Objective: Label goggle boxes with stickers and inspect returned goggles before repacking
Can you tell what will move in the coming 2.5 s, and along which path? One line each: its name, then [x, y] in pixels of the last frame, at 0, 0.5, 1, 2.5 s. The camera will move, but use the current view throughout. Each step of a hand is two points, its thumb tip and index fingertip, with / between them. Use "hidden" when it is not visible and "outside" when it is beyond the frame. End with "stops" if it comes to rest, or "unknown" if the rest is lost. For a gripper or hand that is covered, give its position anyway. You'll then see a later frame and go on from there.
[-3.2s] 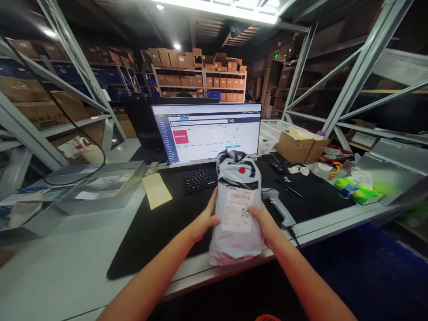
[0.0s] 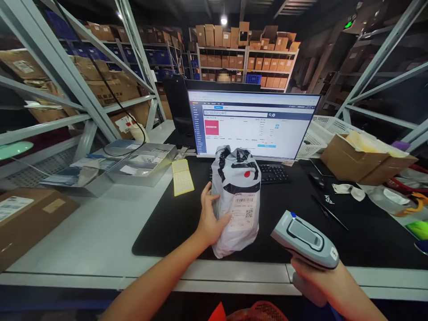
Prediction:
gray plastic mailer package: [236, 202] [235, 202] [228, 205] [213, 172]
left hand: [230, 212]/[219, 199] [229, 211]/[219, 198] [216, 199]/[208, 184] [182, 187]/[190, 180]

